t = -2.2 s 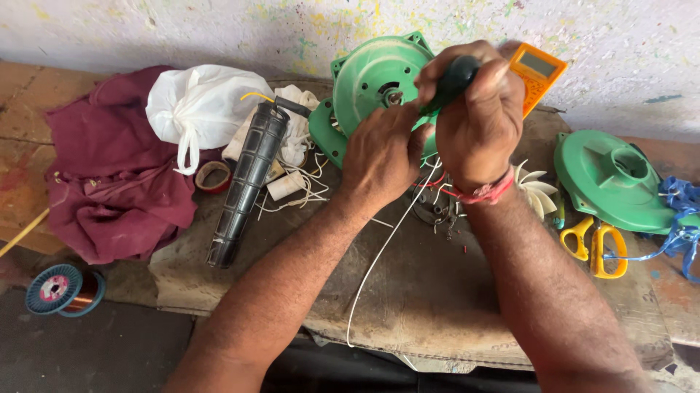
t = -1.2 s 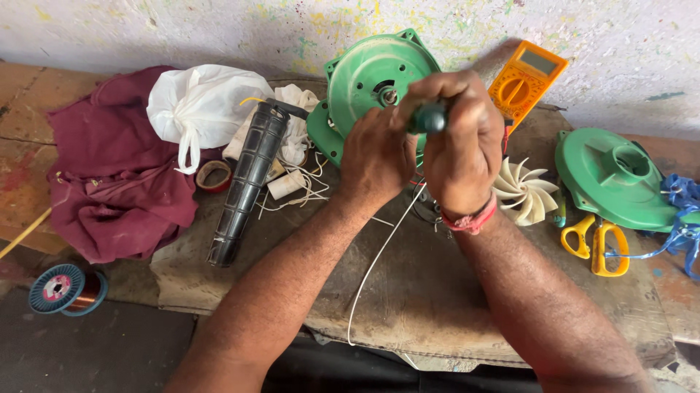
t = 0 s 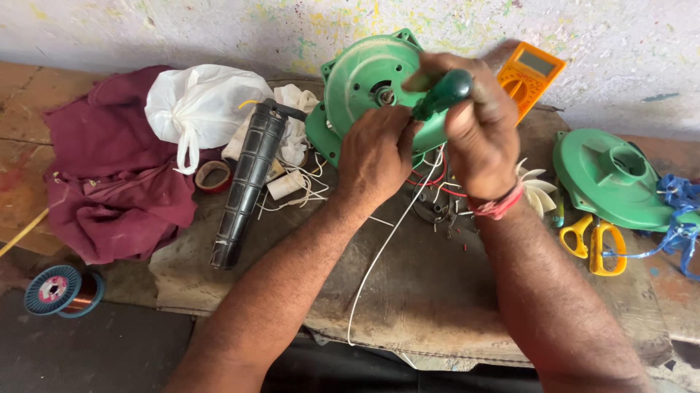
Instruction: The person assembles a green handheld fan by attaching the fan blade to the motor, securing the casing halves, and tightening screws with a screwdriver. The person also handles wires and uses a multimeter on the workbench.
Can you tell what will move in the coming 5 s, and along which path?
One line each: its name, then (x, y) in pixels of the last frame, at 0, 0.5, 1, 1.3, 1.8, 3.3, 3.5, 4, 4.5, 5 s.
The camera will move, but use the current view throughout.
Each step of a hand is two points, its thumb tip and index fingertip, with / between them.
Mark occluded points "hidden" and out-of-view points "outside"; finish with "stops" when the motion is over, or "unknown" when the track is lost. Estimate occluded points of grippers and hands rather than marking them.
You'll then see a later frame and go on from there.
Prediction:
green-handled screwdriver: (439, 96) (424, 94) (423, 93) (425, 99) (430, 103) (433, 95) (417, 100) (432, 92) (444, 97) (471, 97)
left hand: (416, 124)/(411, 117) (415, 121)/(403, 121) (411, 125)/(403, 118) (407, 130)/(402, 123) (406, 130)/(401, 125) (410, 127)/(404, 113) (410, 127)/(402, 123) (406, 130)/(404, 114) (407, 130)/(401, 114) (400, 131)/(402, 115)
right hand: (448, 116)/(434, 71) (416, 119)/(438, 65) (408, 117)/(429, 83) (391, 127)/(426, 87) (395, 137)/(417, 80) (421, 127)/(427, 88) (399, 139)/(407, 92) (398, 121)/(420, 73) (395, 118)/(422, 79) (457, 118)/(465, 79)

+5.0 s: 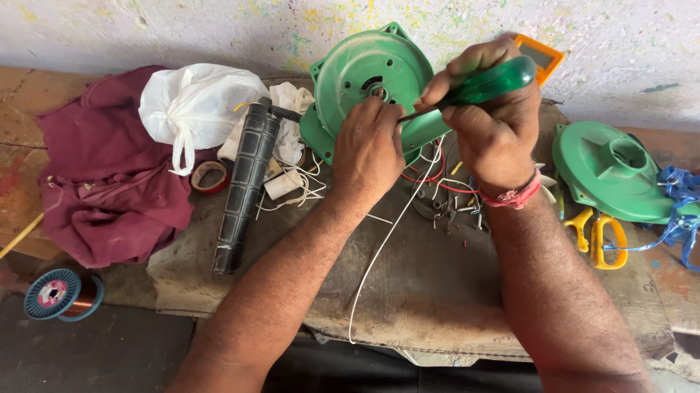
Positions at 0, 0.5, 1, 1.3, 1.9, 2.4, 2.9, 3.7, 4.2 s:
green-handled screwdriver: (468, 93) (465, 80) (445, 92) (467, 82) (508, 86) (490, 115) (485, 128) (517, 152) (517, 152)
green dish-shaped fan housing: (373, 85) (377, 88) (380, 94) (383, 96) (394, 81) (394, 81) (394, 81) (400, 89) (394, 88)
green motor body with handle: (320, 134) (320, 134) (320, 134) (320, 134) (320, 134) (371, 141) (369, 137) (360, 137) (356, 139)
left hand: (397, 129)/(400, 112) (409, 123)/(391, 114) (444, 173)/(435, 168) (448, 215)/(446, 204) (463, 213)/(456, 194) (350, 111)/(336, 92) (346, 116)/(303, 83) (358, 114)/(326, 96) (345, 100)/(332, 93)
right hand: (454, 115)/(462, 75) (458, 87)/(462, 73) (429, 101)/(446, 88) (447, 88)/(467, 81) (495, 96)/(515, 92) (487, 133)/(501, 119) (481, 146)/(509, 127) (391, 150)/(428, 58) (410, 144)/(420, 97)

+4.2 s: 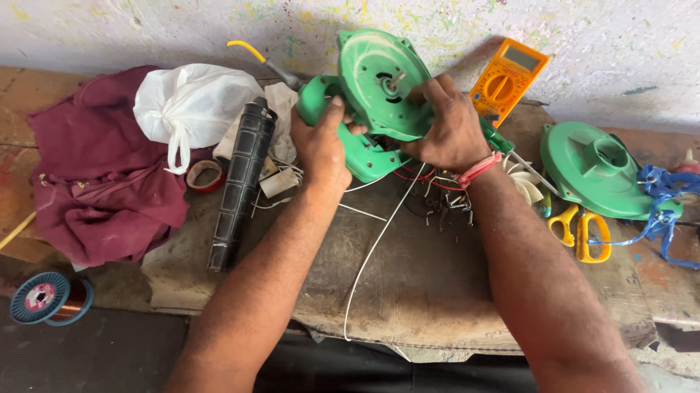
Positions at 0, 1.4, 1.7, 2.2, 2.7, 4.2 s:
green dish-shaped fan housing: (387, 85) (388, 86) (385, 87) (390, 81) (388, 82) (530, 44)
green motor body with handle: (350, 135) (351, 137) (348, 137) (350, 134) (349, 135) (369, 127)
right hand: (403, 141)/(412, 95) (414, 130)/(425, 111) (415, 136)/(419, 111) (419, 132)/(421, 109) (416, 127)/(420, 107) (494, 90)/(491, 79)

